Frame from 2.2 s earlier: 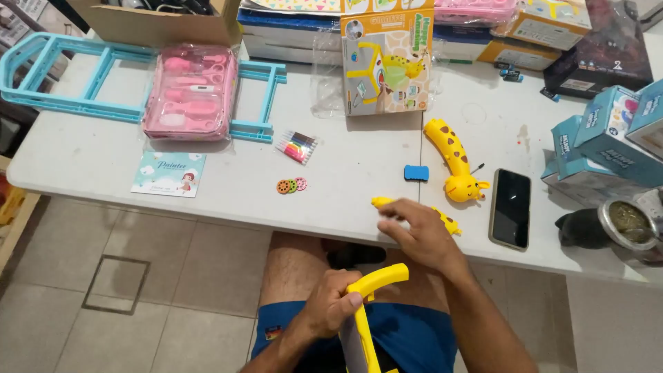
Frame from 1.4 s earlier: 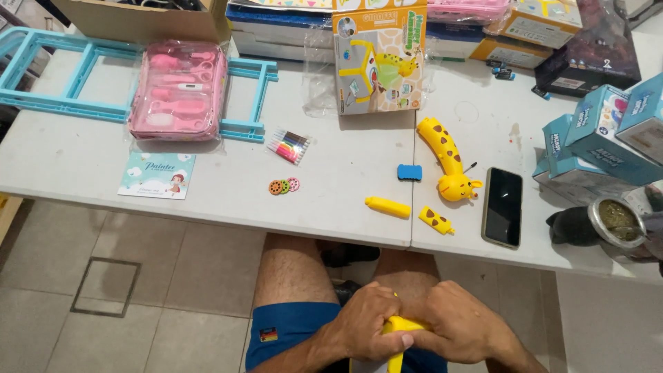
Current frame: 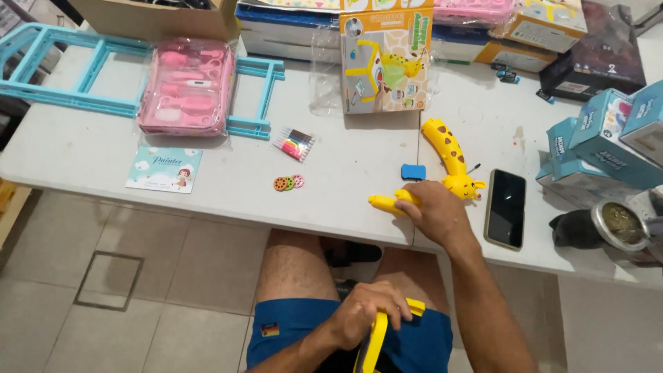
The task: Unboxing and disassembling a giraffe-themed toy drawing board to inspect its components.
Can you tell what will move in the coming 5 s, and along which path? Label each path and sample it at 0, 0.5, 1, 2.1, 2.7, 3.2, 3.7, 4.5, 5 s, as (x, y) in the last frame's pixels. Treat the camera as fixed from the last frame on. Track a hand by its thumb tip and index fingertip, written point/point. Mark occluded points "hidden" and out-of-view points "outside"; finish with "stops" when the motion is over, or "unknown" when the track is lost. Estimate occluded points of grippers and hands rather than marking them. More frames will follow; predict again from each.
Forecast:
yellow drawing board: (372, 346) (363, 341) (355, 337) (337, 349) (324, 317) (354, 304) (350, 326) (341, 323) (299, 315)
curved yellow leg: (405, 196) (392, 185) stops
curved yellow leg: (414, 307) (406, 312) (394, 296) (377, 304) (390, 199) (401, 193) stops
curved yellow leg: hidden hidden hidden hidden (375, 237) (390, 258) (384, 281) (391, 275) (428, 245)
left hand: (372, 304)/(398, 329) (398, 339)/(404, 353) (396, 304)/(391, 295) (363, 309)/(373, 279) (322, 279)/(350, 264) (378, 283)/(378, 236) (382, 301)/(373, 282) (390, 287)/(372, 278) (328, 265)/(318, 272)
right hand: (395, 202)/(406, 189) (390, 322)/(384, 322) (383, 304)/(381, 286) (361, 320)/(382, 311) (394, 188)/(388, 186) (373, 269)/(368, 255) (366, 294)/(373, 284) (374, 281)/(381, 279) (416, 245)/(416, 242)

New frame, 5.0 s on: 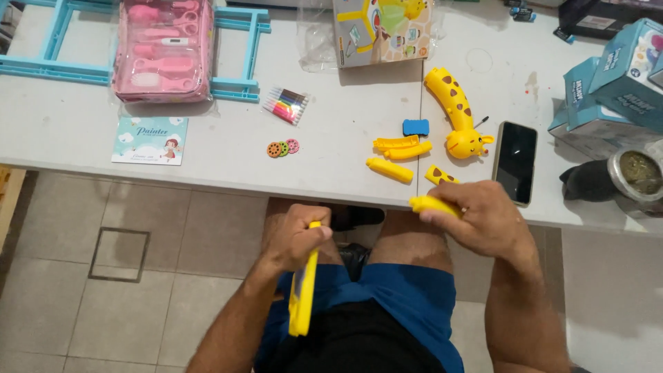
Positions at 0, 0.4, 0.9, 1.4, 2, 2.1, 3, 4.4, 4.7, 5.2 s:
yellow drawing board: (304, 282) (306, 288) (375, 236) (414, 208) (373, 208) (369, 213) (371, 213) (371, 220) (370, 219) (318, 159)
curved yellow leg: (435, 206) (414, 161) (427, 159) stops
green slide disc: (282, 148) (282, 148) (282, 148) (282, 148) (282, 148) (282, 154) hidden hidden hidden (273, 101)
left hand: (331, 231)/(320, 238) (332, 240)/(320, 247) (361, 197)/(350, 196) (375, 198)/(379, 174) (282, 161)/(279, 141) (279, 171)/(287, 139) (292, 144)/(294, 136) (289, 148)/(295, 140) (287, 142)/(294, 135) (288, 109)/(293, 96)
right hand: (422, 207)/(421, 203) (415, 166)/(416, 146) (400, 262)/(389, 248) (455, 233)/(443, 204) (419, 212)/(408, 196) (411, 221)/(405, 197) (411, 224)/(404, 199) (415, 224)/(404, 208) (414, 223)/(403, 207) (356, 156)/(357, 142)

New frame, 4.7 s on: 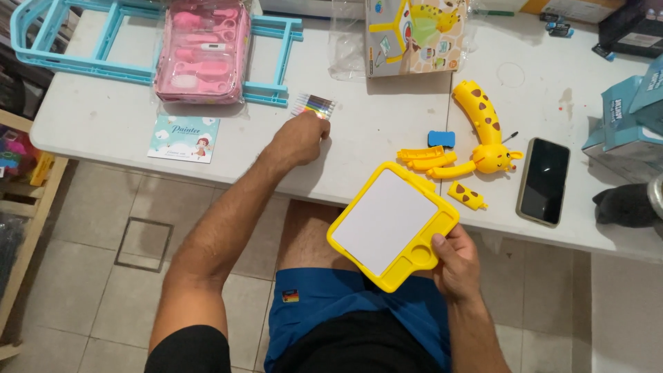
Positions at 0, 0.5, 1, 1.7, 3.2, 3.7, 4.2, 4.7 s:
yellow drawing board: (392, 226) (341, 163) (341, 154) (470, 161) (377, 159) (376, 155) stops
yellow giraffe projector: (485, 125) (485, 125) (485, 125) (485, 125) (485, 125) (485, 125) (481, 115) (456, 111)
curved yellow leg: (415, 174) (415, 174) (415, 174) hidden (427, 160) (362, 143) hidden hidden
green slide disc: hidden (303, 104) (300, 113) hidden (287, 146) stops
left hand: (313, 144)/(320, 138) (317, 112)/(323, 100) (315, 116)/(316, 105) (314, 119)/(308, 106) (358, 187)/(350, 153) (363, 203)/(351, 160) (367, 176)/(363, 151) (368, 179)/(363, 159)
right hand: (436, 233)/(425, 216) (380, 163)/(382, 149) (375, 143)/(383, 128) (513, 189)/(532, 158) (422, 176)/(435, 168) (362, 157)/(372, 147) (483, 132)/(497, 121) (447, 133)/(472, 109)

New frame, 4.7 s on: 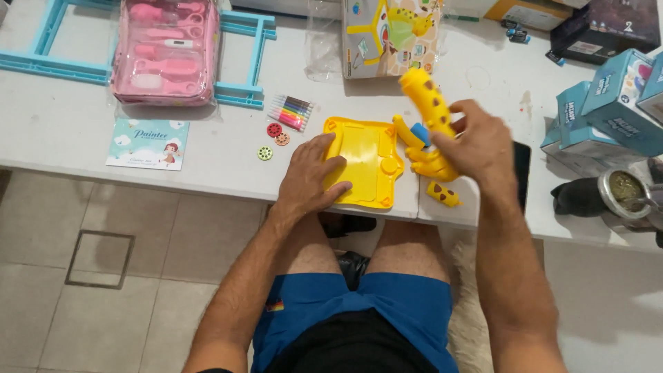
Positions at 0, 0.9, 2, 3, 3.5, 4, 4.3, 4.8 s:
yellow giraffe projector: (435, 116) (441, 169) (427, 214) (426, 204) (432, 207) (427, 209) (421, 213) (416, 216)
spotted yellow battery cover: (443, 194) hidden (447, 188) (393, 211) stops
left hand: (351, 184)/(346, 164) (338, 177)/(334, 163) (354, 217)/(373, 200) (381, 231)/(372, 186) (383, 229)/(377, 186) (386, 224)/(383, 184) (384, 225)/(383, 186) (385, 226)/(387, 190)
right hand: (428, 138)/(449, 114) (444, 186)/(418, 163) (443, 202)/(455, 188) (383, 235)/(395, 206) (381, 233)/(396, 204) (381, 228)/(397, 204) (382, 228)/(398, 204) (383, 241)/(396, 204)

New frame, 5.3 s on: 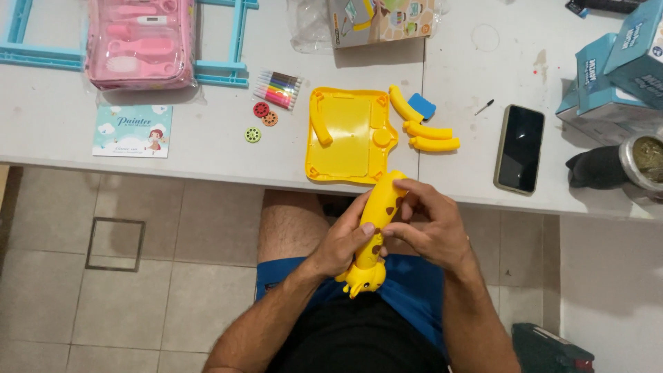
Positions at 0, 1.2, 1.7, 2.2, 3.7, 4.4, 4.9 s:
yellow drawing board: (348, 136) (348, 136) (348, 136) (348, 138) (356, 140) (362, 138) (362, 138)
yellow giraffe projector: (375, 230) (421, 220) (398, 211) (367, 199) (362, 125) (369, 133) (369, 133)
spotted yellow battery cover: (390, 207) (402, 243) hidden hidden hidden (386, 149) (386, 149)
curved yellow leg: (319, 120) (320, 135) (319, 120) (320, 113) (317, 141) (352, 157) (353, 154)
curved yellow leg: (403, 105) (403, 105) (403, 105) (403, 105) (403, 105) (403, 105) (398, 91)
blue eraser: (422, 106) (422, 106) (422, 106) (422, 106) (422, 106) (422, 106) (431, 94)
left hand: (374, 223)/(388, 188) (330, 152)/(324, 126) (324, 143)/(319, 125) (327, 135)/(328, 128) (332, 168)/(320, 162) (365, 179)/(351, 166) (358, 178)/(354, 162)
right hand: (382, 230)/(397, 181) (428, 216)/(411, 198) (398, 206)/(389, 189) (357, 199)/(368, 171) (364, 151)/(382, 116) (431, 119)/(440, 112) (402, 107)/(403, 80)

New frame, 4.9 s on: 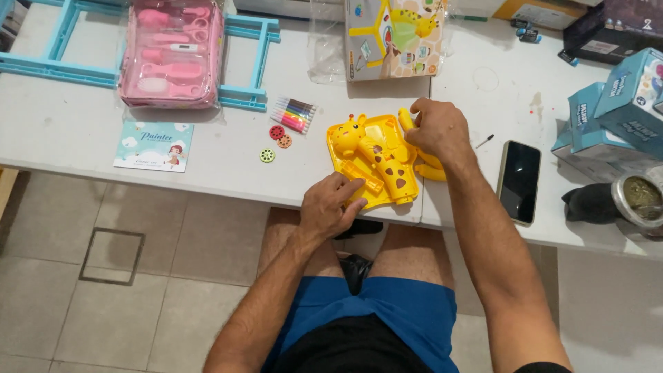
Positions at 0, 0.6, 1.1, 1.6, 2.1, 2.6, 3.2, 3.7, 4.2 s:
yellow drawing board: (371, 163) (371, 162) (371, 163) (371, 163) (371, 163) (371, 163) (369, 163) (371, 195) (385, 202)
yellow giraffe projector: (377, 159) (377, 159) (377, 159) (377, 159) (377, 159) (377, 159) (377, 159) (378, 191) (391, 197)
spotted yellow battery cover: (395, 174) (395, 174) (395, 174) (395, 174) (395, 174) (395, 174) (395, 174) (396, 207) (410, 212)
curved yellow leg: (363, 177) (364, 176) (361, 176) (361, 176) (361, 176) (361, 176) (361, 176) (362, 208) (377, 217)
blue eraser: (437, 126) (448, 115) (444, 122) stops
orange giraffe toy box: (394, 34) (394, 34) (394, 34) (415, 4) (433, 4) (429, 20) stops
clear plastic bag: (327, 46) (327, 46) (327, 46) (331, 6) (225, 6) (230, 77) (230, 77) (230, 77) (239, 77)
left hand: (367, 199)/(363, 185) (366, 199)/(361, 181) (332, 158)/(330, 148) (330, 30)/(315, 17) (132, 21)/(112, 8) (206, 94)/(172, 56) (358, 212)/(354, 198) (362, 250)/(357, 233) (307, 120)/(295, 100)
right hand: (410, 136)/(412, 112) (400, 128)/(394, 113) (431, 74)/(450, 57) (432, 50)/(449, 19) (447, 58)/(477, 35) (445, 170)/(453, 151) (422, 218)/(427, 215) (386, 236)/(389, 216) (392, 236)/(407, 215)

